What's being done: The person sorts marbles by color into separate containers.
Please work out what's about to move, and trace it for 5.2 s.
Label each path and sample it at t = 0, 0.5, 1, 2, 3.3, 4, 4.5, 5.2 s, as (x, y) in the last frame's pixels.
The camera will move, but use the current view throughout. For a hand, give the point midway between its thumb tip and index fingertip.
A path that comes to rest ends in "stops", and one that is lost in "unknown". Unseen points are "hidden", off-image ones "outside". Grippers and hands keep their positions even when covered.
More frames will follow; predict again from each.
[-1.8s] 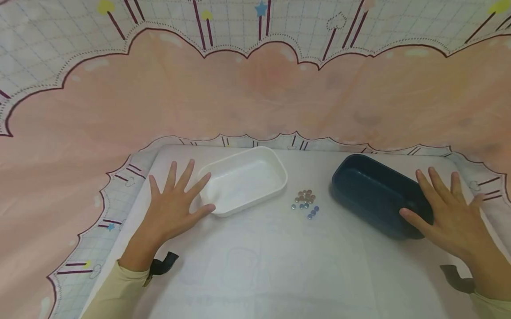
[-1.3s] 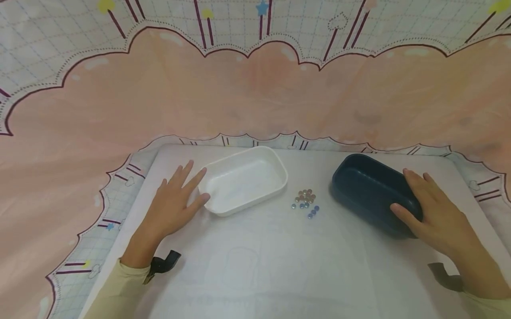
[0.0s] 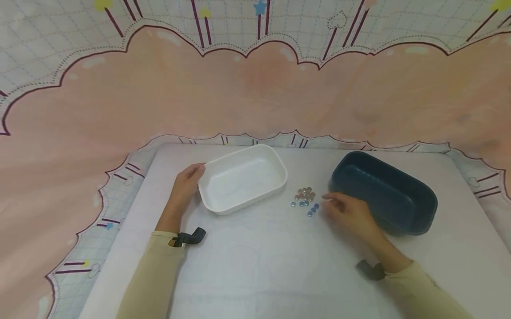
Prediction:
blue glass marble: (317, 206) (317, 206) (317, 206) (317, 208) (318, 208) (309, 199) (299, 191) (283, 179)
right hand: (319, 201) (316, 202) (313, 202) (313, 208) (314, 208) (305, 199) (295, 191) (280, 178)

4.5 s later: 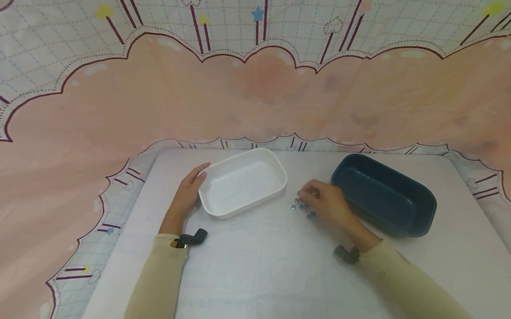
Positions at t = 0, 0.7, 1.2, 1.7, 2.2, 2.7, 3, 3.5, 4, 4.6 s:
blue glass marble: (299, 193) (283, 181) (273, 175) (261, 172) (252, 167) (247, 163) (247, 164) (248, 164) (221, 211) (221, 211)
right hand: (295, 194) (279, 181) (270, 175) (259, 172) (250, 167) (245, 163) (245, 164) (245, 164) (247, 164) (264, 164)

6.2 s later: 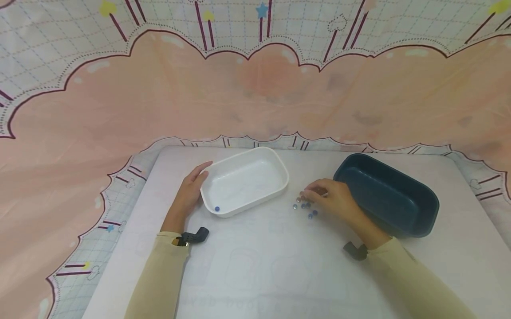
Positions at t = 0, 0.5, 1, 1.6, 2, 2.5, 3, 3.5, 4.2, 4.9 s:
blue glass marble: (315, 213) (315, 213) (315, 213) (315, 211) (315, 211) (315, 210) (315, 208) (311, 202) (303, 190) (290, 175)
right hand: (299, 192) (306, 199) (309, 205) (309, 208) (309, 210) (310, 210) (309, 208) (305, 202) (297, 190) (285, 174)

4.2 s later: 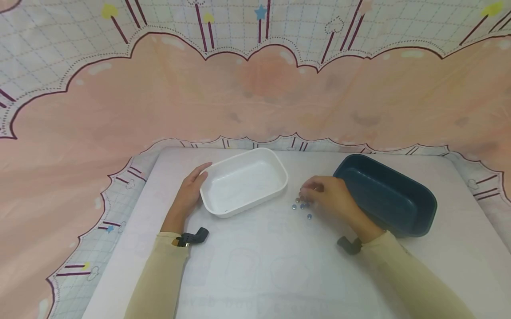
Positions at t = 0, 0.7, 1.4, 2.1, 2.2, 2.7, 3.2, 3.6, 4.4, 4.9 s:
blue glass marble: (301, 191) (288, 175) (274, 163) (262, 161) (260, 160) (257, 161) (257, 161) (225, 209) stops
right hand: (296, 191) (284, 175) (270, 163) (258, 160) (257, 160) (253, 160) (253, 161) (253, 161) (266, 162) (278, 166)

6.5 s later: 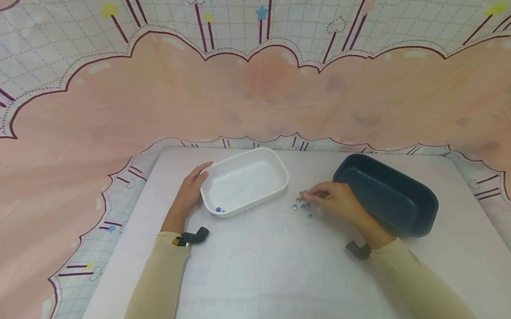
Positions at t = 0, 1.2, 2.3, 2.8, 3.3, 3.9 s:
light blue glass marble: (310, 216) (310, 216) (310, 215) (310, 216) (310, 215) (303, 207)
right hand: (301, 197) (305, 212) (304, 216) (305, 216) (304, 215) (298, 208)

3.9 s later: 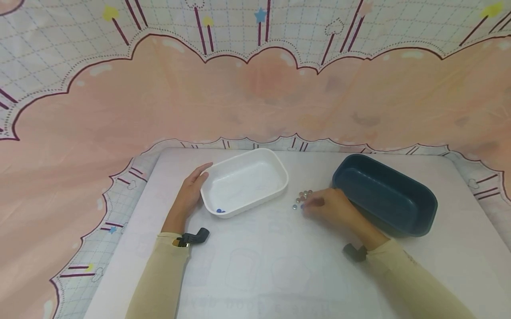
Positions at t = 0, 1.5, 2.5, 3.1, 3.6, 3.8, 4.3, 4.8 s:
light blue glass marble: (303, 207) (276, 179) (261, 170) (259, 170) (259, 186) (259, 186) (259, 186) hidden
right hand: (298, 208) (270, 179) (257, 170) (255, 170) (256, 167) (257, 166) (266, 170) (285, 176)

